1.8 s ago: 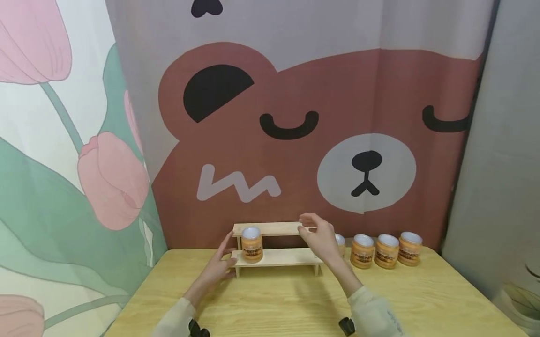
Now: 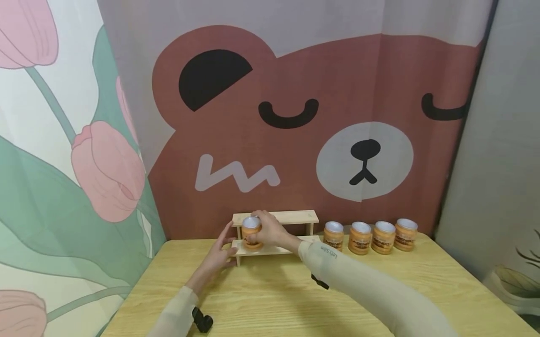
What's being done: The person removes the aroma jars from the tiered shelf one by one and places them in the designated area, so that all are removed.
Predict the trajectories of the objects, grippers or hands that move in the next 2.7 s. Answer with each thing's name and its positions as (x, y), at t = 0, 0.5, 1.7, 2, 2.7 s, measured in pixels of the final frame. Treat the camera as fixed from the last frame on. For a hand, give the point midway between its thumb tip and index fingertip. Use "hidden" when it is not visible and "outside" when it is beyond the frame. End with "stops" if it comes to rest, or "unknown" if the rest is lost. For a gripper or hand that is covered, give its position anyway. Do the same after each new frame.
orange aroma jar with white lid: (251, 234) (253, 235) (310, 241) (326, 241) (371, 249)
right hand: (251, 228) (253, 231) (311, 236) (328, 236) (373, 242)

